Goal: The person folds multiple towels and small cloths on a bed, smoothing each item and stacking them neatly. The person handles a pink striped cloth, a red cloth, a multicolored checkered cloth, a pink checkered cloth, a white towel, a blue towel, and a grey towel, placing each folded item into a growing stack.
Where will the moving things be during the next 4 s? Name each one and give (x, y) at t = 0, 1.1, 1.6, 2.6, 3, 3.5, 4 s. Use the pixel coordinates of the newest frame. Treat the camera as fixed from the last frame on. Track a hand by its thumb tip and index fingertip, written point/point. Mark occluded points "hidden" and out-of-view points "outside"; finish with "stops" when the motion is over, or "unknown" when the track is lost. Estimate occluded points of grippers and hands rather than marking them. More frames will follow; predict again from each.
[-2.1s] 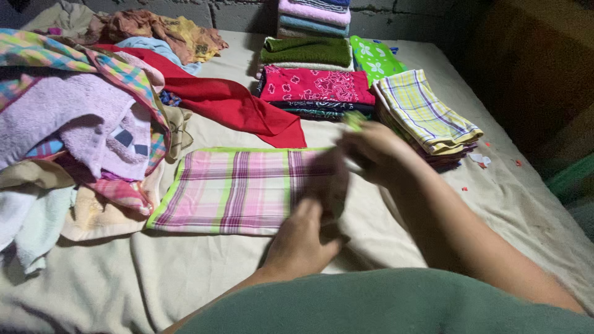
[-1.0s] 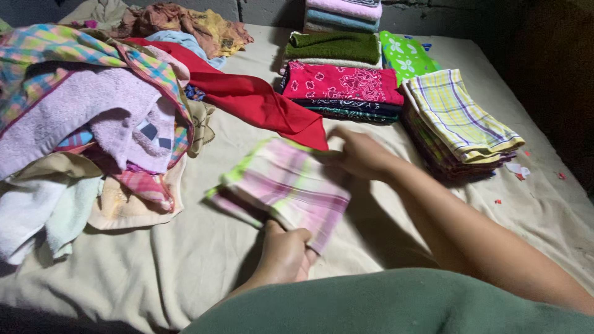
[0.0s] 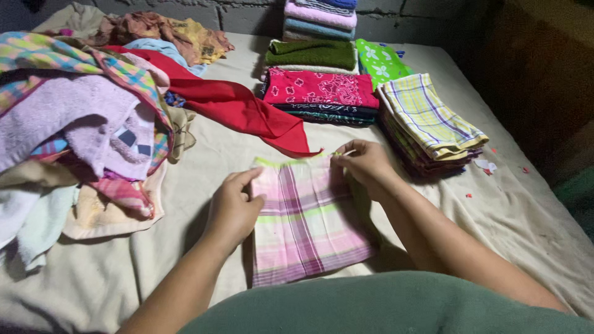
pink plaid cloth with green trim: (306, 221) (308, 179) (306, 180) (315, 186) (314, 177) (304, 175) (309, 170)
left hand: (265, 197)/(261, 168) (304, 154)/(299, 137) (293, 178)/(266, 149) (272, 198)/(276, 195) (283, 175)/(283, 162) (274, 175)/(271, 151) (290, 158)/(287, 144)
right hand: (331, 157)/(336, 155) (316, 155)/(312, 140) (321, 168)/(346, 142) (363, 211)/(344, 198) (352, 160)/(362, 147) (345, 153)/(355, 145) (331, 157)/(329, 145)

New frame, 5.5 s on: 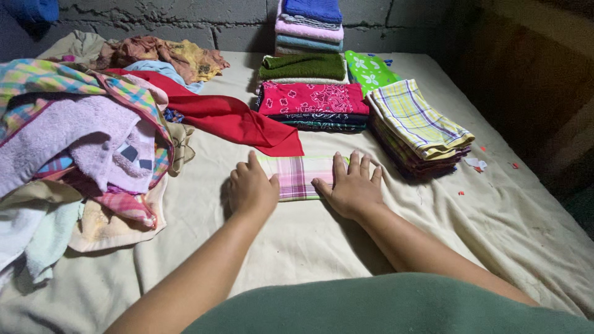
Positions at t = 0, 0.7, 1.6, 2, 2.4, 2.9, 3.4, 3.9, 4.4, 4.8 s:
pink plaid cloth with green trim: (299, 177) (361, 142) (423, 103) (426, 108) (423, 111) (428, 117) (415, 116) stops
red triangular scarf: (223, 116) (223, 116) (223, 116) (223, 116) (223, 116) (223, 116) (223, 116) (227, 116) (231, 146) (284, 179)
left hand: (273, 180)/(249, 159) (360, 103)/(363, 110) (387, 91)/(391, 73) (428, 85)/(436, 81) (423, 115)/(422, 95) (438, 115)/(428, 95) (392, 120)/(395, 117) (194, 92)/(192, 84) (320, 188)/(322, 178) (383, 230)/(387, 213)
right hand: (314, 179)/(340, 152) (376, 167)/(366, 150) (451, 121)/(474, 105) (444, 103)/(449, 86) (426, 121)/(437, 109) (423, 130)/(448, 115) (387, 172)/(397, 139) (366, 191)/(365, 186) (357, 199)/(364, 174) (355, 181)/(353, 168)

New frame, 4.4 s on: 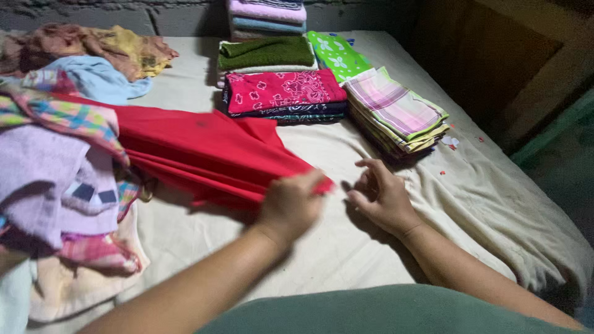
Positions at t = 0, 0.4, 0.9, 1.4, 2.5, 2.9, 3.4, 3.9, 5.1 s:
red triangular scarf: (209, 153) (275, 183) (285, 191) (261, 161) (227, 161) (251, 186) (247, 186) (240, 182) (176, 172)
left hand: (322, 193)/(323, 183) (408, 239)/(410, 221) (183, 246)/(197, 225) (122, 236)/(124, 225) (154, 287)/(164, 257) (205, 227)/(189, 250) (209, 273)/(194, 254) (176, 233)/(174, 214) outside
right hand: (358, 198)/(361, 171) (354, 179)/(349, 166) (400, 195)/(380, 186) (401, 102)/(395, 92) (298, 129)/(298, 126) (327, 125)/(323, 104) (302, 167)/(287, 157) (279, 180)/(265, 175) (304, 139)/(295, 105)

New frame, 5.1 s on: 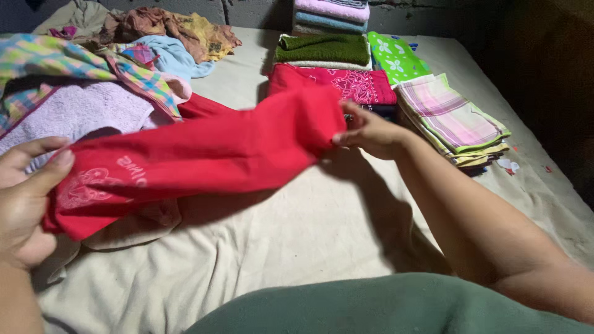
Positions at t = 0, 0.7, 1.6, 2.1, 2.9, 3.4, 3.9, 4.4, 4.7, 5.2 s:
red triangular scarf: (218, 148) (299, 195) (298, 196) (311, 187) (314, 176) (307, 107) (345, 28) (297, 176) (294, 188) (291, 202)
left hand: (65, 156)/(59, 145) (151, 318)/(162, 312) (232, 78)/(222, 100) (292, 61)/(296, 54) (294, 1)/(291, 22) (193, 33)/(189, 41) (166, 83)/(160, 80) (149, 196)/(168, 169) (133, 252)/(157, 226) (137, 113)/(154, 85)
right hand: (339, 134)/(335, 102) (396, 160)/(390, 139) (312, 119)/(307, 116) (324, 53)/(320, 52) (320, 65)/(321, 68) (411, 85)/(410, 76) (461, 43)/(479, 12) (394, 209)/(390, 204) (392, 247)/(375, 219) (397, 274)/(379, 252)

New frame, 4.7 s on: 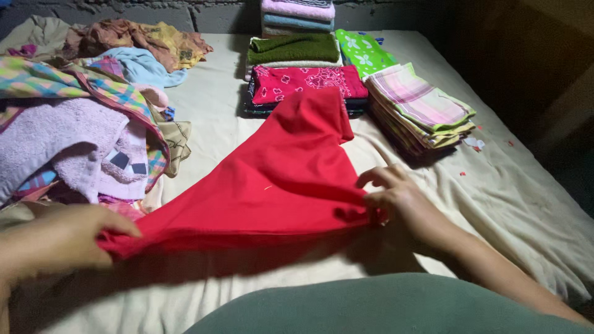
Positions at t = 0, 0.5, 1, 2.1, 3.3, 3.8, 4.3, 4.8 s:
red triangular scarf: (274, 186) (271, 199) (306, 181) (300, 175) (255, 57) (221, 3) (259, 157) (268, 181)
left hand: (111, 269)/(135, 240) (100, 123)/(116, 93) (289, 75)/(279, 99) (227, 180)/(232, 155) outside (172, 24)/(173, 13) (187, 188)/(187, 177) (192, 231)/(192, 215)
right hand: (374, 233)/(355, 207) (380, 259)/(362, 240) (411, 272)/(394, 258) (394, 192)/(390, 191) (421, 33)/(430, 17) outside (399, 191)/(390, 180) (414, 222)/(403, 211)

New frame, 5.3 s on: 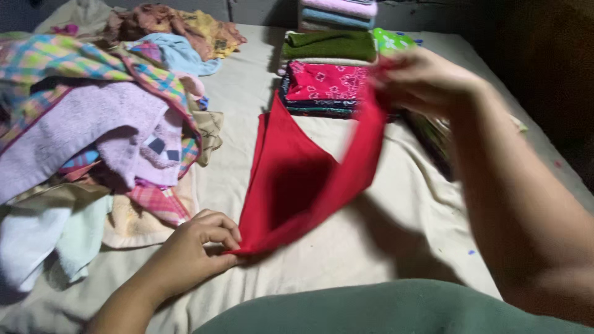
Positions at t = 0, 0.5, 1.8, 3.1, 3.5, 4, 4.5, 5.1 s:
red triangular scarf: (302, 181) (280, 176) (271, 184) (288, 156) (301, 149) (282, 159) (310, 121) (326, 152)
left hand: (235, 263)/(231, 255) (239, 249)/(229, 252) (239, 267)/(222, 268) (277, 145)/(276, 117) (298, 149)/(299, 129) (283, 127)/(277, 111) (275, 134)/(275, 119) (289, 153)/(295, 148)
right hand: (378, 83)/(370, 86) (297, 140)/(304, 115) (256, 151)/(253, 115) (336, 174)/(341, 151) (301, 185)/(300, 162) (304, 184)/(298, 161) (343, 117)/(332, 107) (371, 151)/(366, 140)

